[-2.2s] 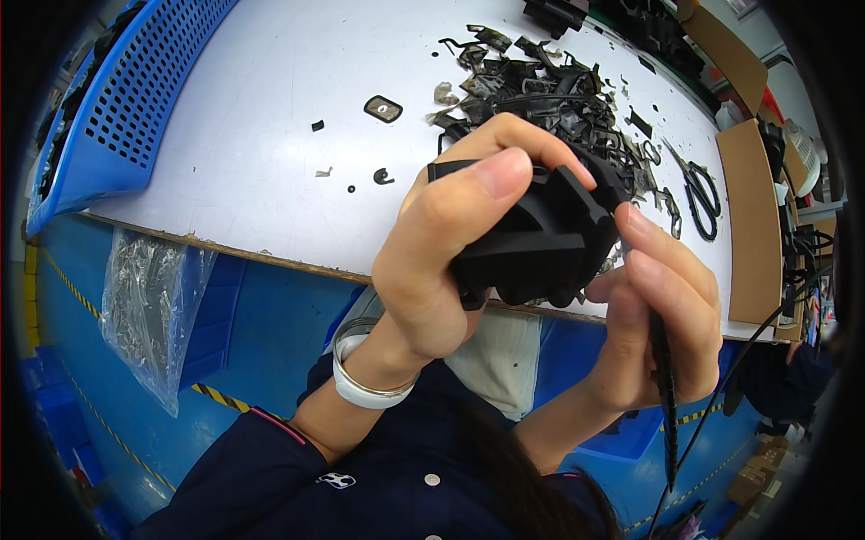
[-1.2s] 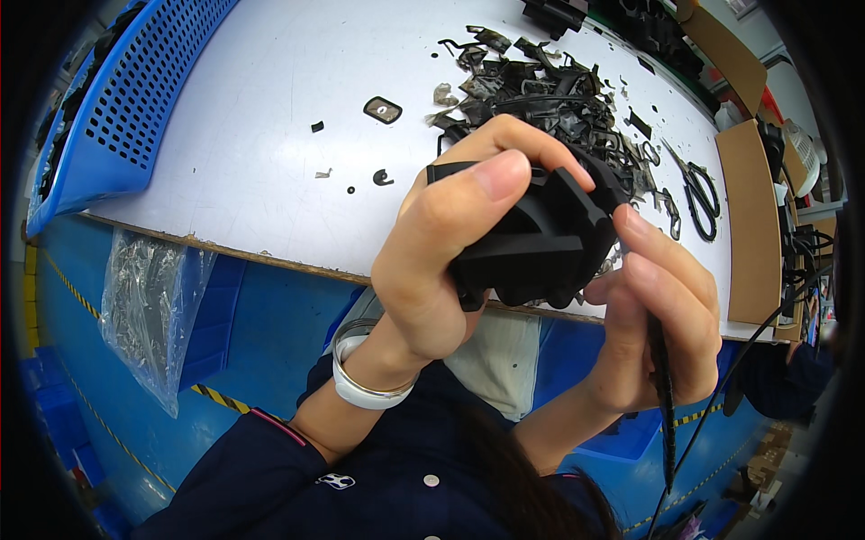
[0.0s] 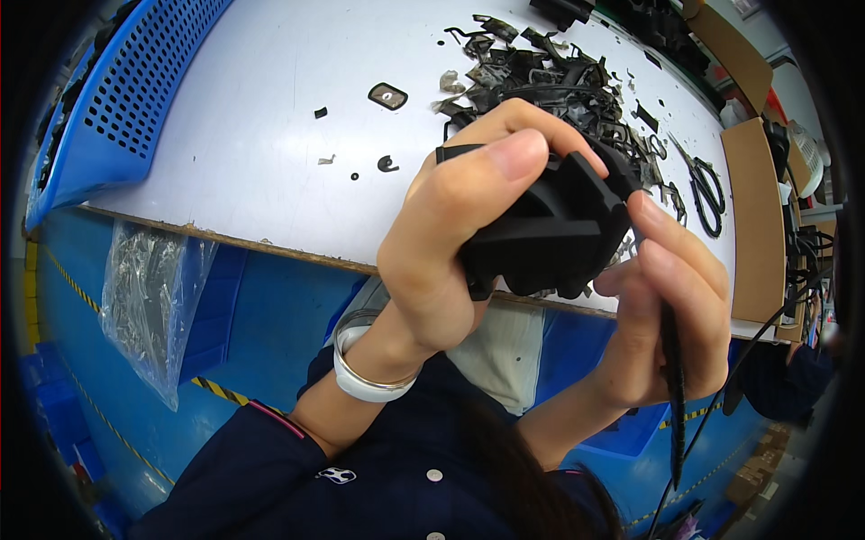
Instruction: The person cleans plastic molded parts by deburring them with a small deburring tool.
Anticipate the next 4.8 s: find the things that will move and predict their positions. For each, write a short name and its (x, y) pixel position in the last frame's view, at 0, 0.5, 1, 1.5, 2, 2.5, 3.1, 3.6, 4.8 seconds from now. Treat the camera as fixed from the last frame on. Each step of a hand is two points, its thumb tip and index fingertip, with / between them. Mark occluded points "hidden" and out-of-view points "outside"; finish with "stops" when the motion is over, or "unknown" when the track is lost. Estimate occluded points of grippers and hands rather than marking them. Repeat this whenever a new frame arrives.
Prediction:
left hand: (509, 137)/(590, 165) (505, 135)/(593, 166) (509, 136)/(593, 171) (514, 133)/(599, 183) (558, 145)/(608, 187) (560, 153)/(607, 191) (561, 154)/(608, 191) (556, 158)/(599, 189) (551, 155)/(597, 187)
right hand: (628, 277)/(643, 240) (630, 275)/(643, 239) (634, 274)/(647, 238) (639, 282)/(651, 236) (642, 289)/(652, 240) (643, 286)/(656, 237) (642, 283)/(653, 240) (641, 285)/(651, 236) (631, 289)/(639, 244)

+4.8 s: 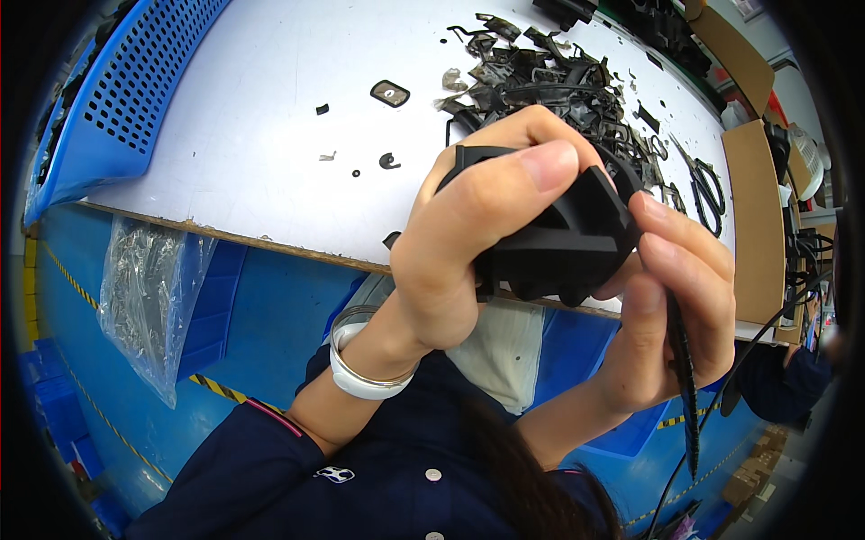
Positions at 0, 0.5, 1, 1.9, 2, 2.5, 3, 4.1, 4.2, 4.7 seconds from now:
black molded plastic part: (556, 224) (559, 229) (559, 229) (560, 241) (559, 241) (548, 218) (534, 212) (544, 215) (546, 217) (556, 225)
black tape-wrapped deburring tool: (681, 343) (682, 342) (685, 339) (682, 338) (682, 340) (693, 341) (651, 355) (673, 365) (674, 367) (680, 368)
left hand: (552, 154)/(599, 187) (570, 157)/(603, 193) (572, 159)/(605, 192) (589, 180)/(608, 206) (586, 175)/(609, 204) (511, 125)/(592, 172) (489, 124)/(582, 161) (502, 129)/(589, 161) (514, 133)/(593, 163) (549, 163)/(595, 180)
right hand: (631, 290)/(639, 244) (638, 292)/(643, 246) (642, 295)/(643, 243) (639, 284)/(643, 234) (641, 287)/(646, 239) (657, 319)/(703, 231) (589, 309)/(626, 281) (601, 241)/(632, 222) (601, 244)/(638, 227) (612, 239)/(638, 239)

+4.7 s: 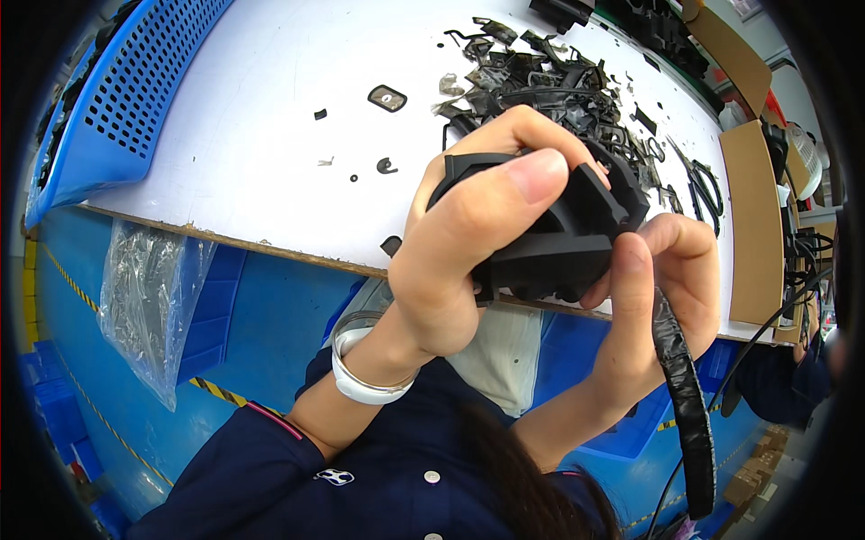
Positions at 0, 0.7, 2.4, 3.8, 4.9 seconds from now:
right hand: (609, 240)/(634, 240) (632, 231)/(649, 226) unknown

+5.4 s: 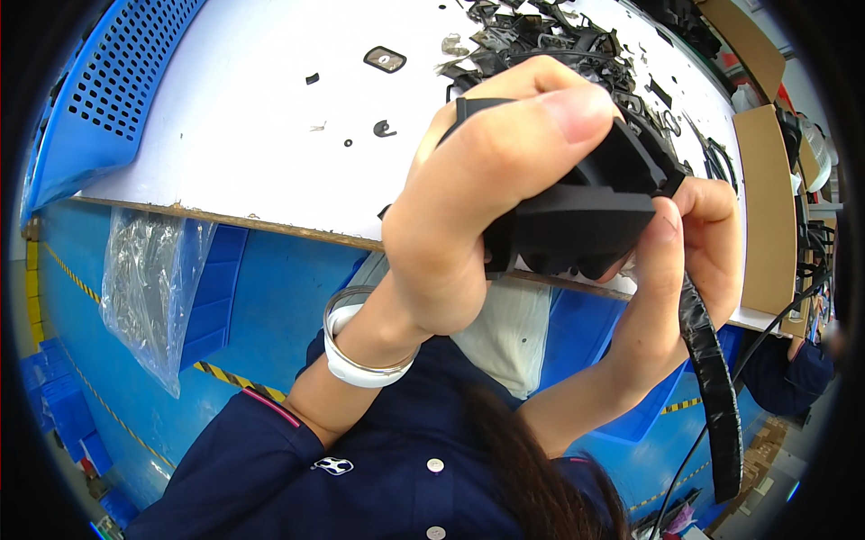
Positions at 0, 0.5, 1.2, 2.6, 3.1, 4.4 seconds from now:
left hand: (543, 159)/(615, 146) (565, 129)/(624, 127) (558, 163)/(640, 123) (572, 183)/(632, 134) (579, 182)/(652, 132) (604, 143)/(646, 143)
right hand: (657, 196)/(655, 203) (662, 204)/(657, 208) (664, 210)/(652, 206) (672, 218)/(655, 200) stops

